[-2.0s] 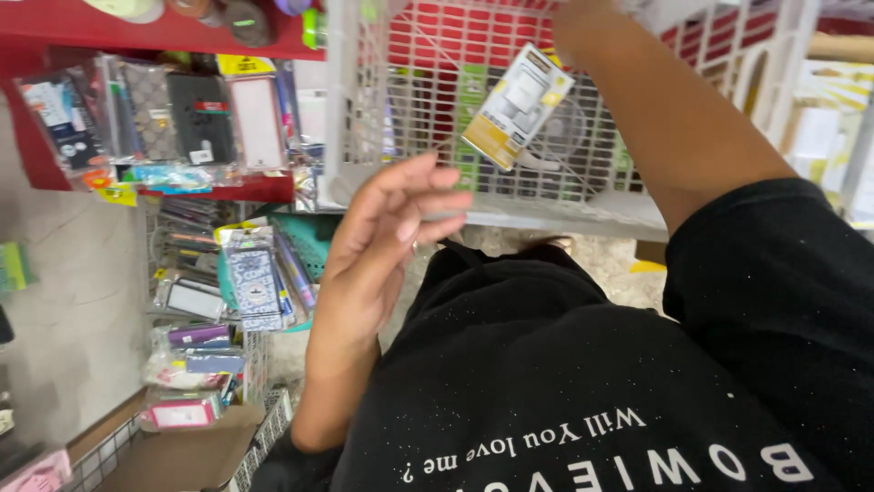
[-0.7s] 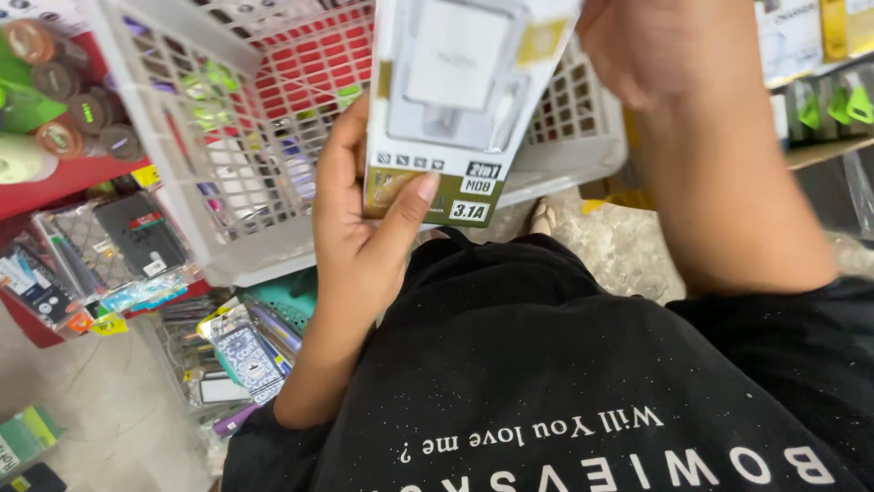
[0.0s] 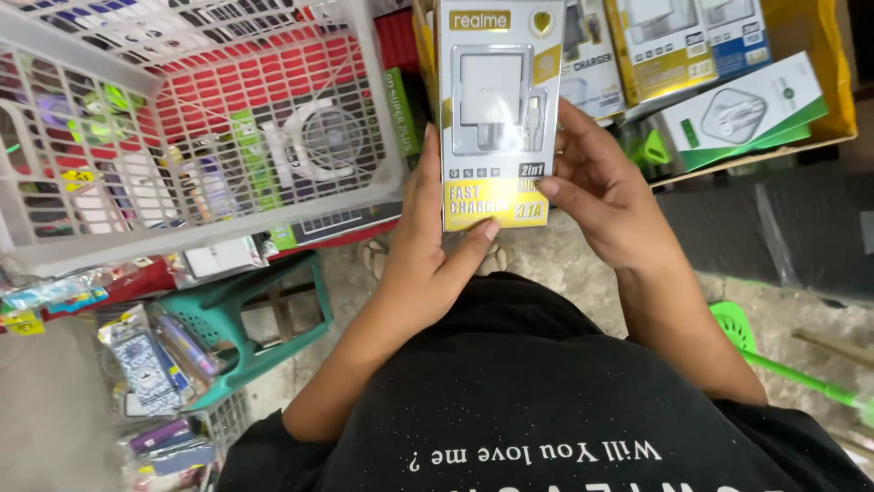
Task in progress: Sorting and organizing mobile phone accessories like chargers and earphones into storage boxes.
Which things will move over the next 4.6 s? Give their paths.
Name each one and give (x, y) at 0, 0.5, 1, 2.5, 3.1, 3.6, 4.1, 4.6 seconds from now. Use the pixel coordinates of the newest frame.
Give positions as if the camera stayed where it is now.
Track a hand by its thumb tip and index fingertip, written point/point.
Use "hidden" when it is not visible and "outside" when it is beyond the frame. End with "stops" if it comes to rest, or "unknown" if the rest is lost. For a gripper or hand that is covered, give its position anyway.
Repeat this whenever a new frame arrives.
white and gold realme charger box: (498, 109) (508, 106) (586, 58) outside stops
left hand: (489, 225)/(425, 132) (507, 211)/(451, 118) (562, 182)/(529, 84) (660, 7)/outside outside outside outside outside
right hand: (543, 187)/(549, 103) (562, 149)/(553, 96) (633, 115)/(630, 61) outside outside outside outside outside

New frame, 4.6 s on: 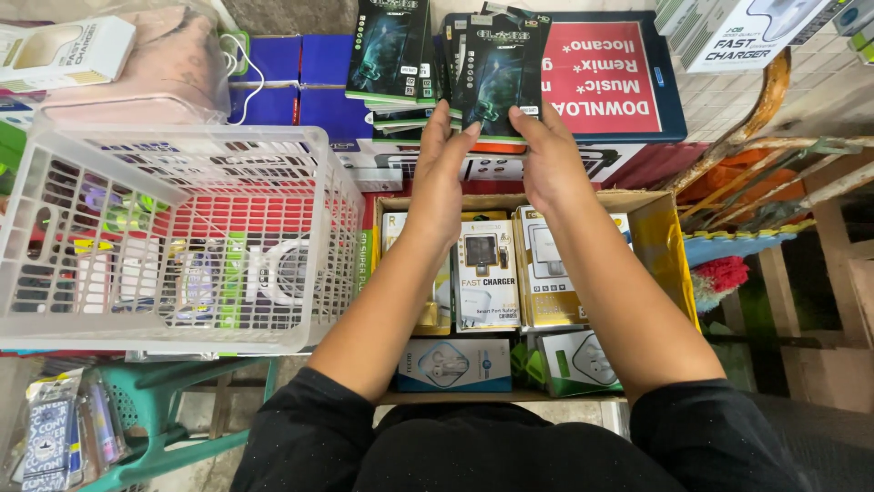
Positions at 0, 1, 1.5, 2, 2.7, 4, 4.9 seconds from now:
stack of screen protector packs: (497, 78) (536, 131) (490, 243) (522, 308) (498, 315) (416, 317) (545, 281)
black tempered glass pack: hidden hidden hidden hidden hidden (427, 319) (558, 273)
left hand: (471, 128)/(445, 101) (490, 162)/(468, 114) (486, 256)/(475, 223) (533, 328)/(503, 280) (443, 309)/(470, 286) (390, 312)/(400, 284) (512, 282)/(510, 255)
right hand: (513, 111)/(509, 90) (579, 136)/(574, 95) (542, 295)/(541, 237) (542, 321)/(557, 244) (510, 318)/(520, 281) (500, 358)/(485, 347) (615, 345)/(593, 304)

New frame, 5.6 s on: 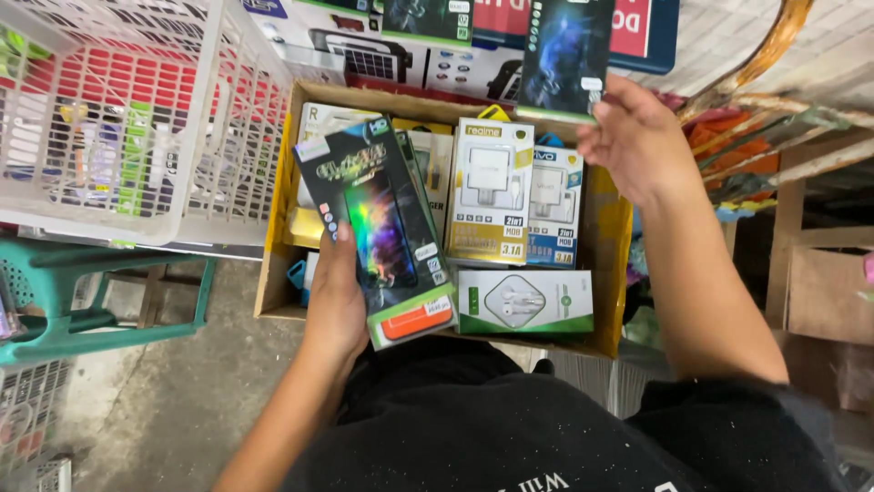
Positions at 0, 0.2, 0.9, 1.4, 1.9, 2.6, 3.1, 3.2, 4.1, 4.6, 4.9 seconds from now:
stack of screen protector packs: (380, 230) (373, 241) (379, 238) (377, 214) (353, 222) (360, 211) (353, 221) (354, 226) (361, 225) (357, 230) (356, 231)
black tempered glass pack: (565, 48) (544, 13) outside stops
black tempered glass pack: hidden hidden hidden (360, 205) (349, 209) (545, 129) (635, 27) (627, 18) outside outside outside
left hand: (340, 226)/(360, 200) (336, 235)/(356, 211) (353, 248)/(364, 207) (361, 228)/(359, 187) (352, 235)/(345, 196) (330, 195)/(349, 175) (318, 205)/(332, 184) (317, 208)/(331, 186) (331, 216)/(339, 190) (328, 220)/(336, 191) (326, 225)/(333, 194)
right hand: (597, 108)/(586, 80) (575, 67)/(569, 45) (586, 52)/(595, 56) (457, 225)/(446, 222) (422, 264)/(429, 238) (584, 195)/(580, 179) (660, 74)/(656, 63) (653, 60)/(653, 48) (602, 60)/(615, 20) (598, 67)/(599, 30) (583, 70)/(585, 33)

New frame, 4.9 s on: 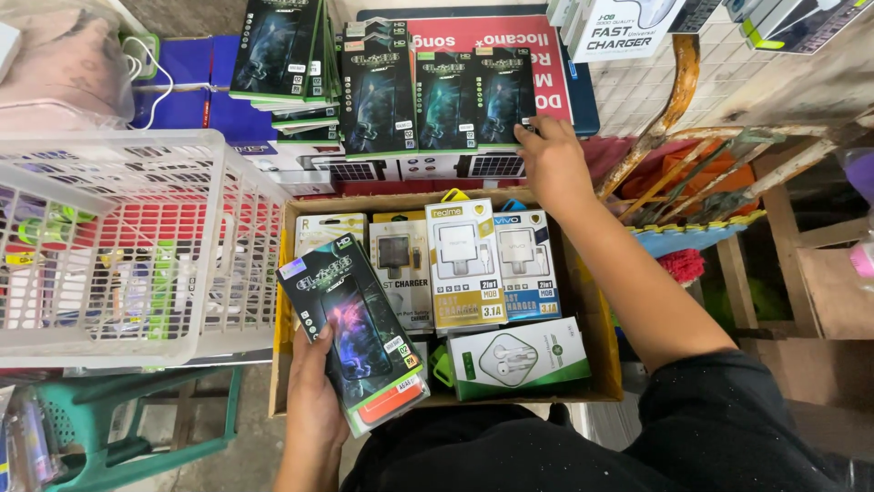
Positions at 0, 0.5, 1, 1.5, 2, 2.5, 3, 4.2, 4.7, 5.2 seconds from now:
stack of screen protector packs: (354, 331) (353, 332) (349, 336) (370, 308) (346, 315) (334, 314) (350, 311) (362, 344) (350, 355) (356, 344)
black tempered glass pack: hidden hidden hidden (378, 295) (359, 300) (355, 293) (379, 282) (530, 111) (457, 88) (453, 91)
orange and green screen protector pack: hidden hidden hidden hidden (322, 331) (317, 322) (340, 315) (367, 354) (357, 364) (363, 354)
left hand: (326, 332)/(330, 302) (325, 338)/(332, 307) (325, 340)/(331, 310) (356, 313)/(349, 287) (345, 320)/(335, 289) (340, 315)/(328, 283) (351, 308)/(341, 279) (324, 350)/(329, 318) (302, 362)/(320, 325) (309, 347)/(326, 314)
right hand: (525, 153)/(517, 127) (468, 167)/(480, 120) (460, 157)/(463, 124) (452, 283)/(436, 278) (425, 328)/(412, 307) (423, 345)/(417, 311) (445, 335)/(435, 297) (570, 141)/(568, 122) (482, 116)/(490, 91) (469, 146)/(483, 101)

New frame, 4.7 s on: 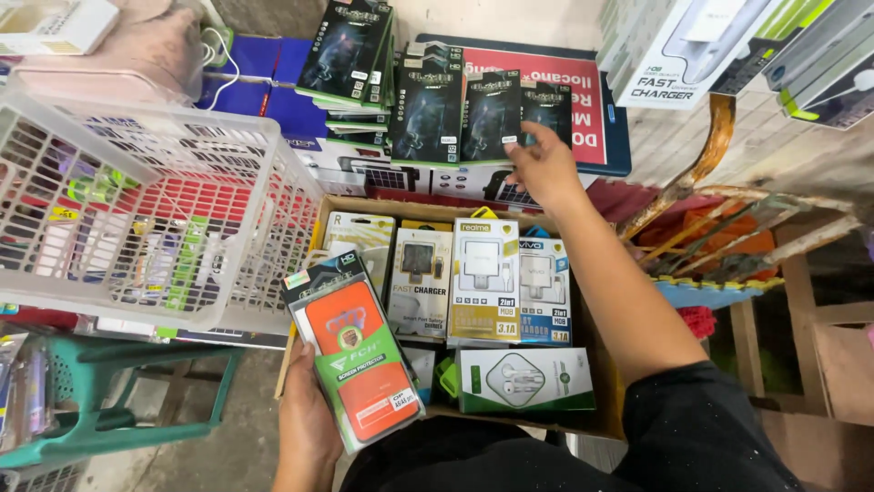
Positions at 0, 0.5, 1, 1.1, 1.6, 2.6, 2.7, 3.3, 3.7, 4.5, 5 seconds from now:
stack of screen protector packs: (352, 348) (360, 339) (361, 306) (361, 301) (331, 295) (350, 280) (351, 288) (345, 309) (359, 308) (390, 289) (412, 283)
orange and green screen protector pack: (358, 358) (365, 350) (376, 320) (375, 315) (349, 303) (530, 206) (578, 194) (608, 126) (603, 129) (592, 133) (592, 133)
left hand: (307, 346)/(329, 316) (316, 333)/(337, 306) (332, 297)/(337, 269) (333, 296)/(338, 271) (309, 291)/(318, 270) (327, 289)/(330, 262) (328, 295)/(331, 269) (324, 321)/(328, 301) (338, 314)/(339, 292) (378, 309)/(369, 281) (406, 303)/(389, 269)
right hand: (510, 146)/(521, 125) (494, 172)/(513, 133) (470, 250)/(466, 228) (453, 290)/(444, 267) (407, 350)/(398, 329) (576, 265)/(565, 263) (615, 243)/(604, 242) (636, 162)/(637, 175) (626, 160)/(631, 154) (665, 180)/(678, 158) (510, 320)/(497, 293)

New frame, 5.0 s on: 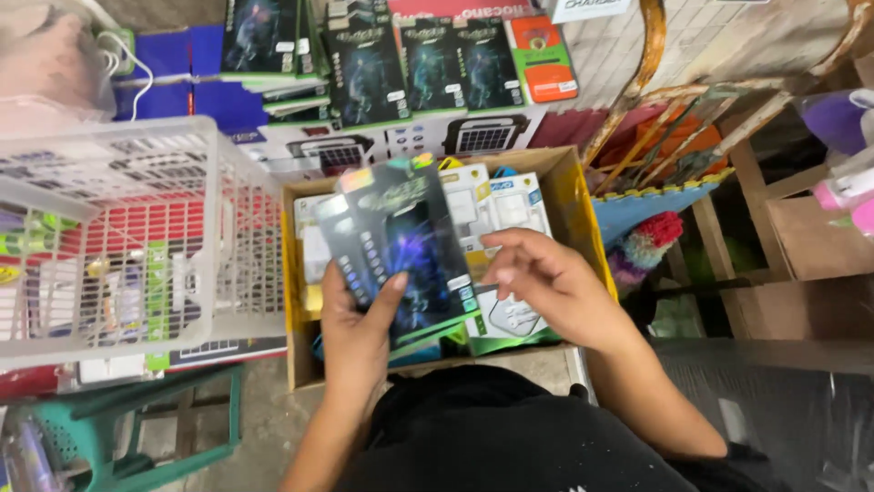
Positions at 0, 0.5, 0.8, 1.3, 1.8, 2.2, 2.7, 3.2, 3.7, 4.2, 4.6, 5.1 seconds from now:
stack of screen protector packs: (400, 256) (339, 291) (279, 308) (266, 311) (341, 281) (368, 287) (366, 290) (375, 262) (353, 243) (320, 250) (301, 257) (300, 288)
black tempered glass pack: (410, 249) (374, 258) (328, 279) (324, 264) (468, 141) (498, 58) (482, 50) (482, 76) (482, 76) (482, 76) (482, 76) hidden
black tempered glass pack: hidden hidden hidden hidden hidden hidden hidden hidden (362, 235) (337, 241) (403, 182) (452, 57)
left hand: (399, 277)/(372, 247) (336, 305)/(329, 269) (294, 325)/(276, 287) (275, 327)/(263, 292) (339, 292)/(323, 256) (362, 298)/(346, 269) (358, 300)/(337, 271) (369, 277)/(343, 245) (356, 267)/(321, 236) (329, 273)/(297, 241) (292, 275)/(276, 239) (284, 300)/(267, 269)
right hand: (509, 268)/(489, 244) (438, 315)/(434, 278) (410, 324)/(399, 293) (397, 329)/(393, 277) (524, 192)/(508, 158) (533, 102)/(527, 79) (503, 109)/(514, 67) (504, 129)/(504, 94) (452, 273)/(429, 250) (414, 304)/(402, 275) (463, 245)/(451, 218) (492, 101)/(486, 89)

